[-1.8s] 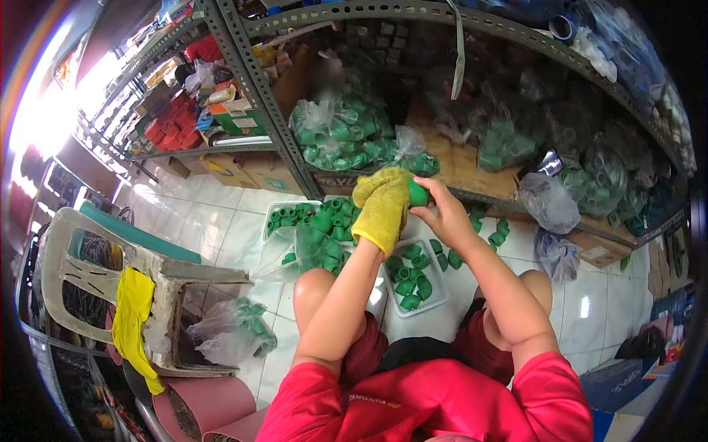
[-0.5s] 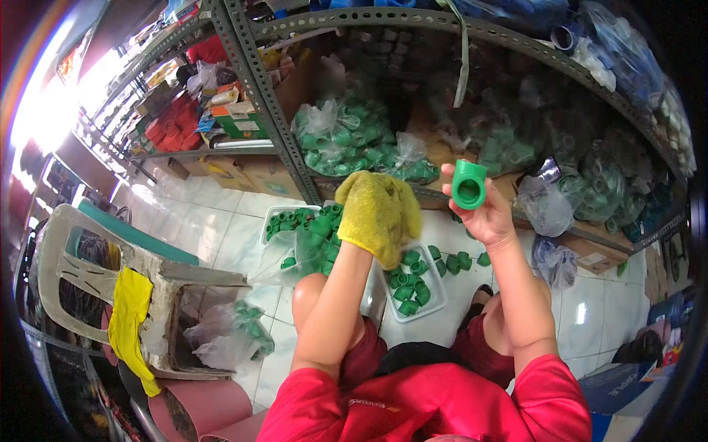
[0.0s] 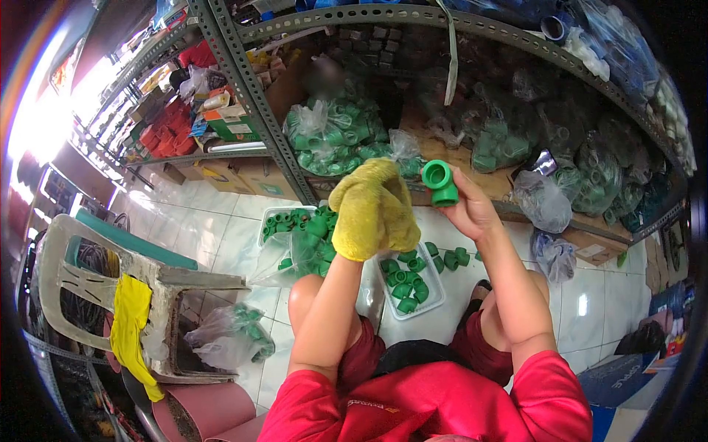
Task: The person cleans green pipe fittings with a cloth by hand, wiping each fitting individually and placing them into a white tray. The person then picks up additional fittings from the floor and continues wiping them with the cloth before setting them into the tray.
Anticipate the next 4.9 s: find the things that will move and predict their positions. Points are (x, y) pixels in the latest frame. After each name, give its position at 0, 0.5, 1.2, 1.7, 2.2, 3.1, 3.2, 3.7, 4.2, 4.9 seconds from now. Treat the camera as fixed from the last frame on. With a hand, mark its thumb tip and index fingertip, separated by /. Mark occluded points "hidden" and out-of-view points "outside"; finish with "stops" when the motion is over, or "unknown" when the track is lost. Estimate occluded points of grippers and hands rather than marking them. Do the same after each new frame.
yellow cleaning cloth: (373, 210) (381, 213) (385, 223) (379, 206) (384, 222) (346, 219) (327, 216) (315, 221) (335, 214) (341, 189)
green pipe elbow fitting: (440, 182) (433, 188) (415, 188) (422, 203) (409, 194) (408, 206) (429, 199) (431, 274) (429, 282) (429, 282)
left hand: (389, 200)/(386, 176) (408, 222)/(402, 194) (409, 212)/(409, 197) (405, 220)/(408, 203) (389, 194)/(402, 187) (361, 211)/(356, 209) (343, 206)/(331, 200) (326, 211)/(317, 205) (323, 188)/(330, 179) (349, 192)/(352, 188)
right hand: (460, 169)/(437, 164) (447, 172)/(429, 174) (423, 203)/(418, 173) (431, 197)/(422, 208) (420, 194)/(415, 182) (412, 225)/(406, 197) (428, 211)/(436, 186) (427, 272)/(436, 261) (448, 285)/(450, 286) (449, 261)/(451, 264)

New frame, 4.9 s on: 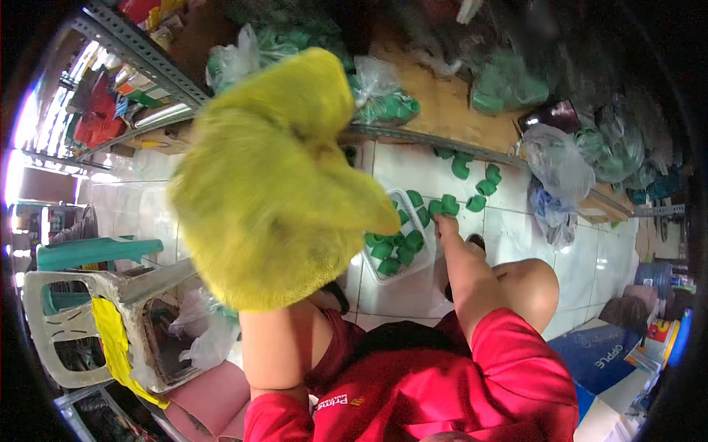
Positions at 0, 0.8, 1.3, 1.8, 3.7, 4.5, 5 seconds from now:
yellow cleaning cloth: (274, 182) (300, 221) (329, 220) (386, 203) (402, 233) (404, 231) (466, 206)
green pipe elbow fitting: (436, 209) (401, 220) (280, 258) (354, 156) (431, 217) (495, 192) (443, 201)
left hand: (288, 188)/(293, 174) (348, 203)/(335, 187) (347, 219)/(304, 198) (341, 153)/(341, 141) (408, 232)/(406, 202) (394, 247)/(404, 221) (384, 212)/(369, 167)
right hand: (436, 213)/(438, 216) (353, 179)/(353, 170) (370, 216)/(360, 211) (460, 167)/(428, 140) unknown

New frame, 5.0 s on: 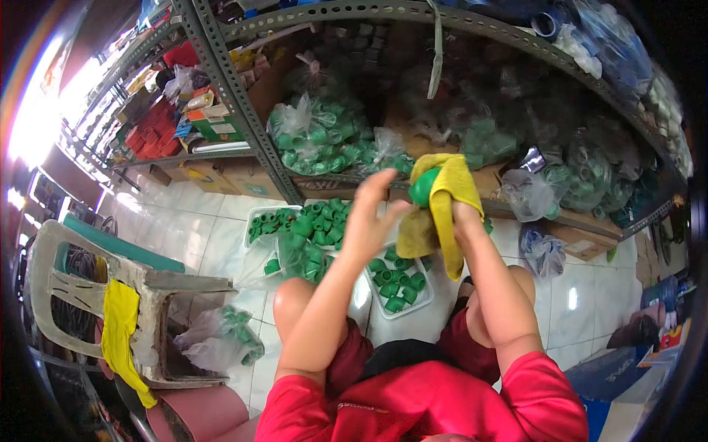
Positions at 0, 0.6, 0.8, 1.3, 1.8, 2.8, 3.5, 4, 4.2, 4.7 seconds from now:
yellow cleaning cloth: (445, 208) (428, 221) (439, 218) (425, 221) (410, 257) (401, 259) (396, 268) (422, 223) (416, 226) (415, 218)
green pipe elbow fitting: (424, 188) (414, 201) (402, 193) (395, 212) (405, 212) (390, 213) (393, 217) (394, 213) (385, 199) (387, 196)
left hand: (392, 200)/(384, 170) (417, 219)/(407, 191) (384, 191)/(397, 184) (384, 196)/(392, 204) (395, 207)/(400, 194) (371, 183)/(385, 183) (378, 183)/(397, 203) (397, 199)/(393, 199) (368, 183)/(380, 184) (385, 193)/(384, 181)
right hand: (452, 167)/(438, 165) (423, 186)/(423, 174) (436, 179)/(426, 169) (412, 211)/(406, 192) (405, 224)/(397, 210) (392, 226)/(386, 219) (393, 221)/(386, 216) (398, 226)/(403, 204) (411, 209)/(410, 189) (401, 215)/(401, 191)

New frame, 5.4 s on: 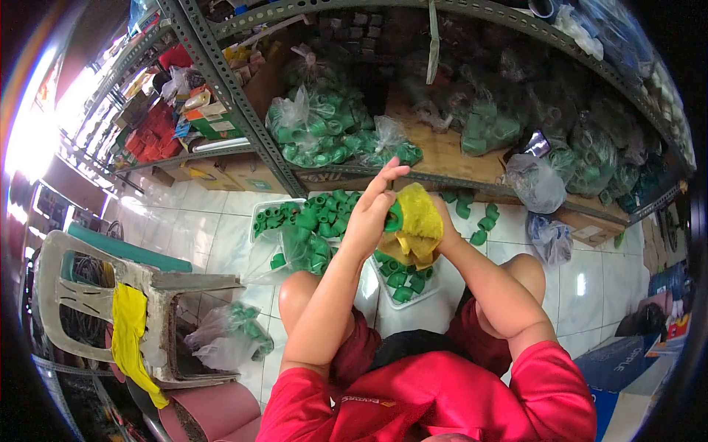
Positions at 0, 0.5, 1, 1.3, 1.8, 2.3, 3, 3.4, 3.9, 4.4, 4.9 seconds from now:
yellow cleaning cloth: (417, 224) (411, 236) (405, 262) (405, 250) (400, 268) (412, 217) (415, 216) (436, 200) (436, 196) (437, 192) (422, 210)
green pipe elbow fitting: (393, 215) (385, 214) (401, 211) (383, 222) (397, 217) (387, 221) (386, 200) (360, 182) (371, 180) (359, 180) (367, 170)
left hand: (391, 196)/(406, 171) (373, 177)/(388, 183) (390, 189)/(398, 165) (383, 192)/(389, 186) (396, 191)/(403, 164) (392, 196)/(390, 167) (390, 183)/(392, 183) (334, 165)/(372, 170) (340, 170)/(377, 173) (338, 172)/(367, 166) (340, 165)/(359, 154)
right hand: (399, 218)/(397, 206) (405, 212)/(400, 200) (399, 208)/(388, 213) (397, 226)/(398, 218) (393, 216)/(385, 216) (403, 207)/(397, 204) (399, 225)/(395, 204) (459, 172)/(443, 159) unknown

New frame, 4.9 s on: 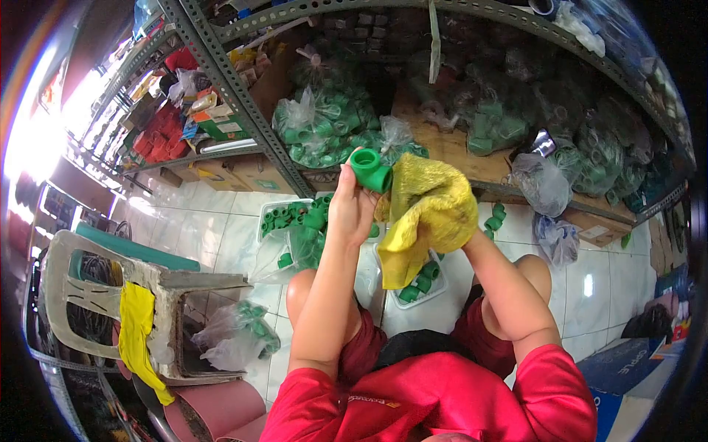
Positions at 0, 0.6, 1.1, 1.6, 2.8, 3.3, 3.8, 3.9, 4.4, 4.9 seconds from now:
yellow cleaning cloth: (426, 210) (430, 216) (428, 210) (447, 231) (325, 197) (334, 188) (319, 203) (317, 210) (317, 226) (346, 222)
green pipe elbow fitting: (371, 170) (409, 183) (418, 185) (406, 237) hidden hidden hidden hidden hidden hidden
green pipe elbow fitting: hidden hidden hidden hidden hidden (469, 205) (457, 213) (457, 214) (438, 202) (407, 183)
left hand: (344, 165)/(363, 154) (400, 193)/(401, 174) (402, 197)/(408, 198) (403, 226)/(396, 226) (334, 177)/(342, 165) (320, 194)/(332, 185) (315, 238)/(327, 227) (313, 246)/(325, 236) (319, 237)/(331, 227) (344, 196)/(357, 188)
right hand: (428, 204)/(420, 177) (412, 206)/(411, 181) (411, 202)/(413, 178) (433, 214)/(434, 211) (447, 217)/(446, 212) (465, 217)/(468, 213) (453, 225)/(465, 219) (452, 223)/(465, 217) (452, 231)/(456, 222) (409, 180)/(413, 181)

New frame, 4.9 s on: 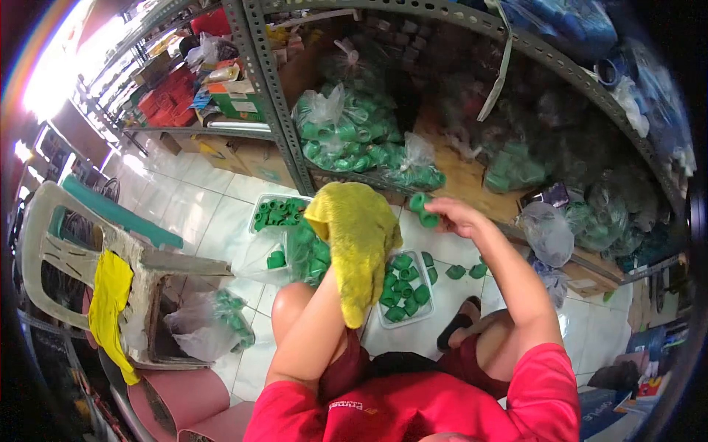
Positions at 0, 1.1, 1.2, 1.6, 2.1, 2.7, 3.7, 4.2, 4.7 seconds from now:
yellow cleaning cloth: (354, 238) (404, 234) (423, 229) (417, 239) (411, 235) (419, 231) (410, 247) (431, 247) (430, 239)
green pipe elbow fitting: (424, 209) (387, 192) hidden hidden hidden hidden hidden (430, 222) (440, 204)
left hand: (358, 210)/(371, 203) (373, 185)/(391, 189) unknown
right hand: (427, 207)/(429, 208) (461, 217)/(445, 212) (486, 210)/(469, 200) (434, 226)/(435, 205) (427, 222)/(427, 200) (442, 208)/(436, 195) (424, 230)/(434, 210) (481, 198)/(453, 190) (453, 208)/(446, 199)

